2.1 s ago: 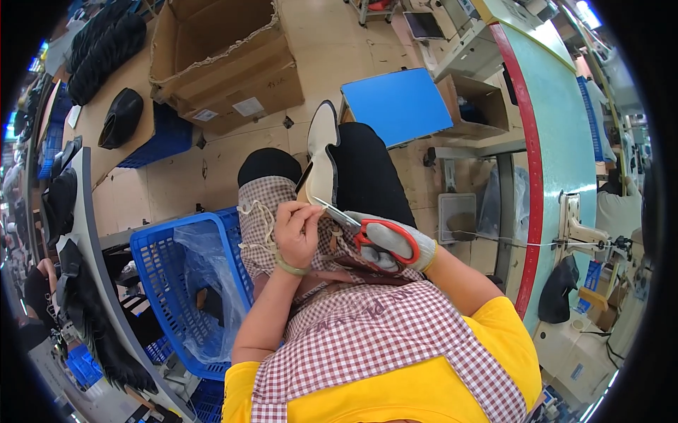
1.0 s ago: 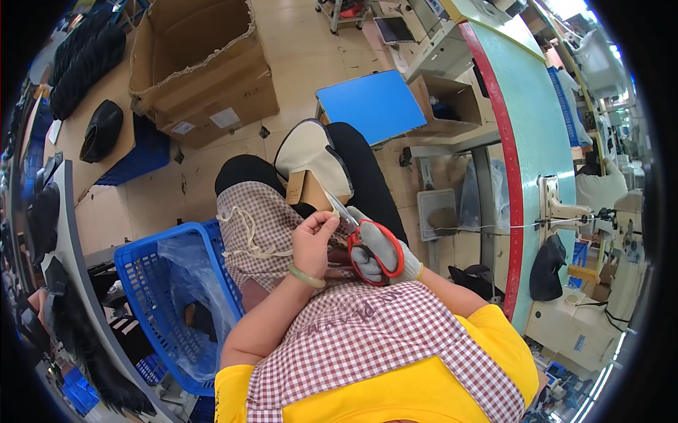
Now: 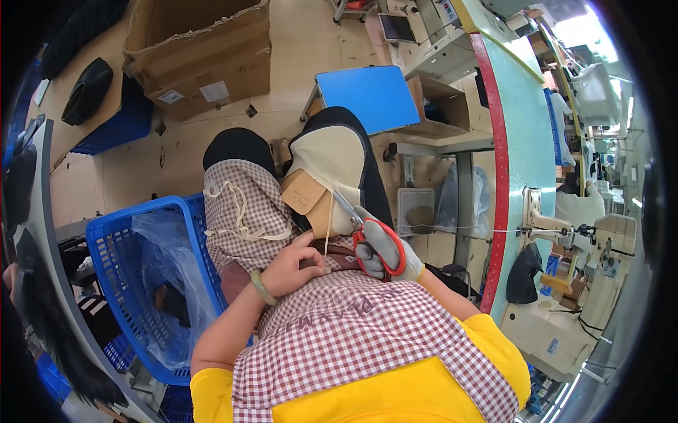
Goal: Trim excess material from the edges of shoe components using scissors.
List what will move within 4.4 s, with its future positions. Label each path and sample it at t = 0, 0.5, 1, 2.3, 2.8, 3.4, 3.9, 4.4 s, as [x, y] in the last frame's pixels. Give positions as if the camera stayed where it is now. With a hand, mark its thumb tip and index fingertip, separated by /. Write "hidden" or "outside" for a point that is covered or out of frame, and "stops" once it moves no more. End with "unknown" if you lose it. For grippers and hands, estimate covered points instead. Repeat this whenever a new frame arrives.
red-handled scissors: [362, 226] [359, 228] [365, 219] [352, 189] [349, 192] [385, 208] [361, 181] [374, 196]
black shoe upper with cream lining: [323, 178] [324, 171] [322, 171] [326, 170] [328, 169] [347, 170] [331, 179] [338, 176]
left hand: [321, 275]/[319, 270] [321, 196]/[315, 190] [334, 205]/[329, 206] [341, 222]/[339, 219] [327, 207]/[323, 208] [343, 173]/[333, 174] [323, 175]/[317, 167] [316, 164]/[322, 167]
right hand: [370, 226]/[359, 213] [364, 230]/[354, 214] [368, 223]/[358, 208] [350, 179]/[351, 193] [344, 193]/[340, 198] [400, 212]/[369, 183] [372, 174]/[348, 174] [387, 191]/[362, 182]

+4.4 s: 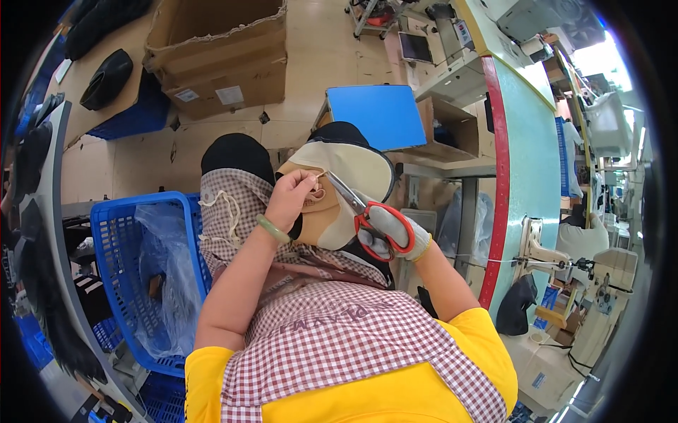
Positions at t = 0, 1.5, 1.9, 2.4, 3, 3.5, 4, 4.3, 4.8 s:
red-handled scissors: [364, 214] [352, 190] [332, 182] [337, 185] [328, 182] [300, 188] [345, 237] [345, 231] [373, 223]
black shoe upper with cream lining: [334, 190] [332, 197] [323, 196] [339, 200] [327, 195] [267, 150] [314, 180] [322, 183] [329, 183]
left hand: [313, 177]/[319, 180] [317, 212]/[315, 214] [312, 227]/[310, 227] [300, 181]/[291, 184] [276, 166]/[278, 179] [263, 188]/[268, 203] [333, 248]/[331, 256] [331, 258]/[329, 264] [216, 159]/[200, 126]
right hand: [376, 210]/[356, 199] [355, 182]/[351, 195] [334, 174]/[331, 187] [329, 184]/[327, 177] [320, 183]/[318, 178] [301, 196]/[283, 173] [357, 238]/[338, 223] [354, 235]/[339, 218] [378, 227]/[367, 212]

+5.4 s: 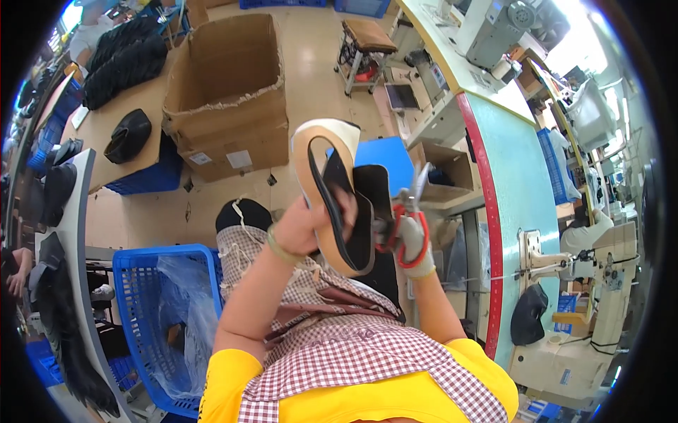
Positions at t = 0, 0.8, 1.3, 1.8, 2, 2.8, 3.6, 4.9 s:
red-handled scissors: [411, 211] [355, 139] [342, 148] [351, 152] [348, 149] [375, 145] [314, 189] [404, 198]
black shoe upper with cream lining: [337, 196] [282, 181] [135, 106] [135, 133] stops
black shoe upper with cream lining: [176, 336] [176, 336] [176, 336] [182, 339] [184, 341] [193, 345] [182, 299] [348, 219]
left hand: [318, 210]/[346, 202] [235, 207]/[232, 189] [132, 151]/[125, 145] [132, 145]/[120, 144] [127, 164]/[115, 164] [203, 331]/[200, 329] [130, 256]/[137, 248] [294, 216]/[302, 221]
right hand: [405, 219]/[394, 200] [328, 159]/[342, 115] [332, 153]/[338, 136] [342, 155]/[342, 146] [343, 143]/[340, 141] [364, 127]/[370, 136] [304, 187]/[306, 183] [387, 201]/[393, 184]

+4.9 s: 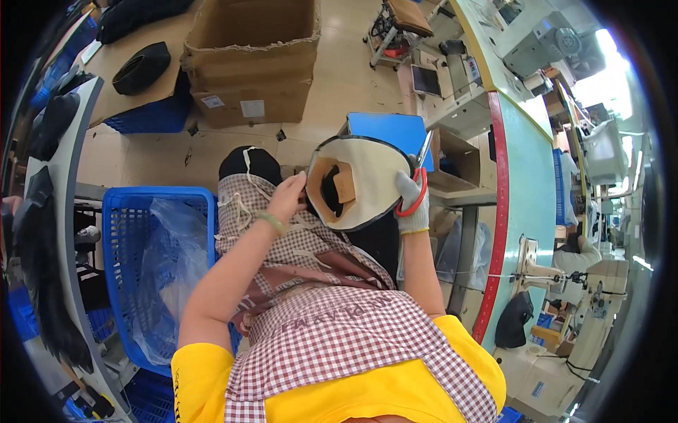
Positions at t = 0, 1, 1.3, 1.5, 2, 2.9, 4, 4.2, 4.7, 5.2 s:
red-handled scissors: [417, 173] [414, 152] [420, 145] [395, 184] [371, 238] [357, 235] [359, 236] [359, 237] [364, 229] [361, 244]
black shoe upper with cream lining: [358, 183] [353, 186] [320, 172] [311, 172] [312, 171] [316, 175] [320, 184] [321, 183] [328, 188] [329, 198]
left hand: [300, 172]/[307, 179] [332, 230]/[331, 224] [322, 202]/[321, 205] [311, 199]/[292, 194] [312, 202]/[313, 198] [317, 208]/[316, 205] [343, 224]/[344, 224] [344, 230]/[345, 230] [344, 253]/[343, 252] [311, 251]/[308, 248]
right hand: [400, 172]/[408, 157] [395, 152]/[406, 144] [410, 140]/[414, 137] [390, 192]/[396, 168] [394, 236]/[356, 228] [369, 231]/[345, 224] [372, 229]/[351, 230] [371, 225]/[351, 227] [374, 218]/[359, 217] [368, 240]/[359, 231]

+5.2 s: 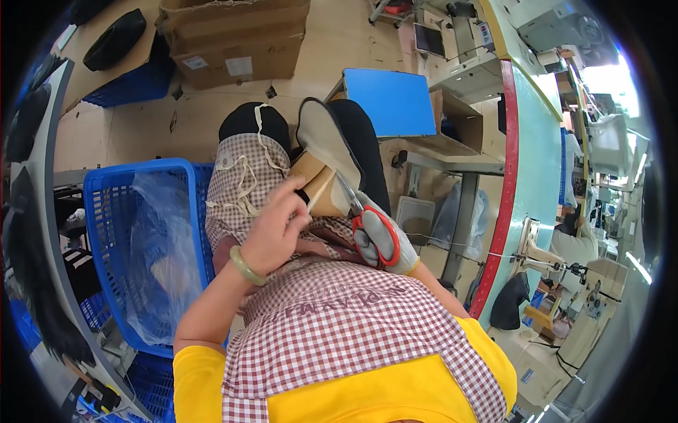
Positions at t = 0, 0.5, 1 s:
red-handled scissors: [361, 216] [363, 208] [372, 202]
left hand: [306, 224]/[304, 221] [326, 177]/[322, 176] [334, 186]/[331, 185]

